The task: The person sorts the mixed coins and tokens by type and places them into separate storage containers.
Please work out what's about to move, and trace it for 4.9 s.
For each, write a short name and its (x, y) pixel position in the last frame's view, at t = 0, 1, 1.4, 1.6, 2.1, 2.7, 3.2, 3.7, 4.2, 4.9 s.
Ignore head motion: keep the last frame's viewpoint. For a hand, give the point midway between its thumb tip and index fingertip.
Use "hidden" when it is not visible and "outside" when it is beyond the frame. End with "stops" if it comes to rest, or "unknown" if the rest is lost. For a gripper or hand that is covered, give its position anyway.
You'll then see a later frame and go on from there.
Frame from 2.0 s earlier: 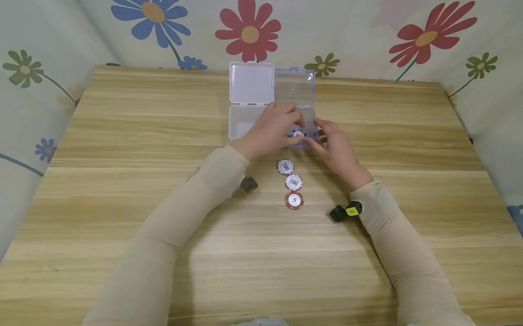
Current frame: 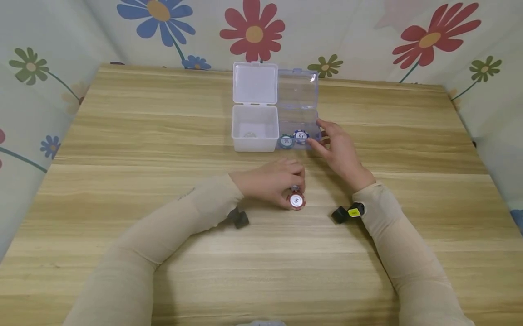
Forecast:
red 5 poker chip: (296, 201) (298, 196) (299, 192) (299, 191) (299, 183) (298, 166) (300, 150) (298, 137) (296, 127) (295, 124)
left hand: (292, 201) (293, 195) (293, 192) (293, 190) (294, 183) (294, 167) (294, 151) (292, 139) (289, 129) (289, 127)

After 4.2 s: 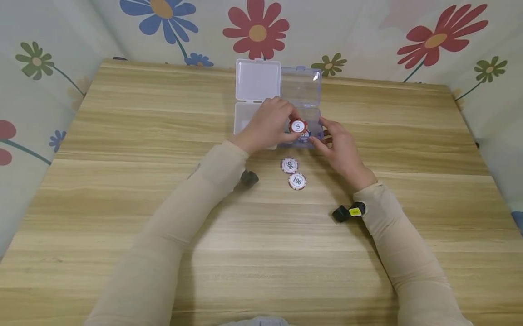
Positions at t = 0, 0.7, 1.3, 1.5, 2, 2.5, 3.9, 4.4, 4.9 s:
left hand: (292, 129) (291, 126) (291, 126) (291, 126) (292, 125) (296, 125) (291, 152) (289, 160) (287, 166)

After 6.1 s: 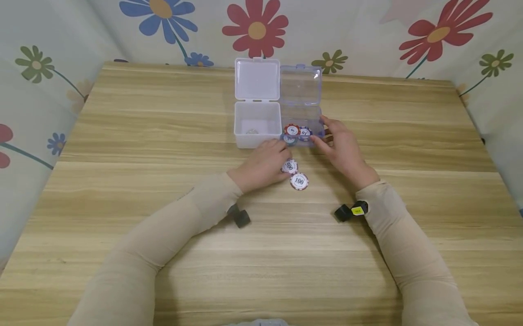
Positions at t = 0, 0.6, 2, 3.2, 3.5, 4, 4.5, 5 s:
white 500 poker chip: (290, 167) (288, 169) (294, 157) (299, 129) (299, 124) (303, 122) (303, 121) (300, 126)
left hand: (284, 167) (283, 170) (288, 159) (293, 129) (293, 126) (296, 125) stops

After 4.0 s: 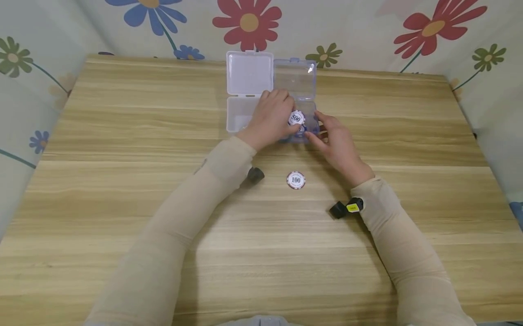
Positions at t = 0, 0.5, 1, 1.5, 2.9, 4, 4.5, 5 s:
left hand: (290, 122) (289, 120) (290, 119) (294, 117) (297, 154) (290, 182) stops

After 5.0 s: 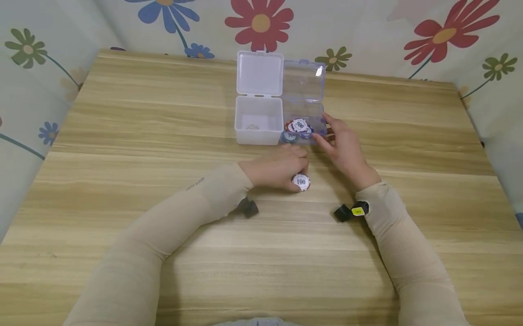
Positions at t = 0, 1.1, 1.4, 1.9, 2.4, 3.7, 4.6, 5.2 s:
white 100 poker chip: (302, 182) (302, 172) (302, 167) (301, 155) (301, 138) (300, 120) (298, 128) (298, 128)
left hand: (295, 182) (298, 172) (296, 167) (296, 157) (295, 139) (294, 124) stops

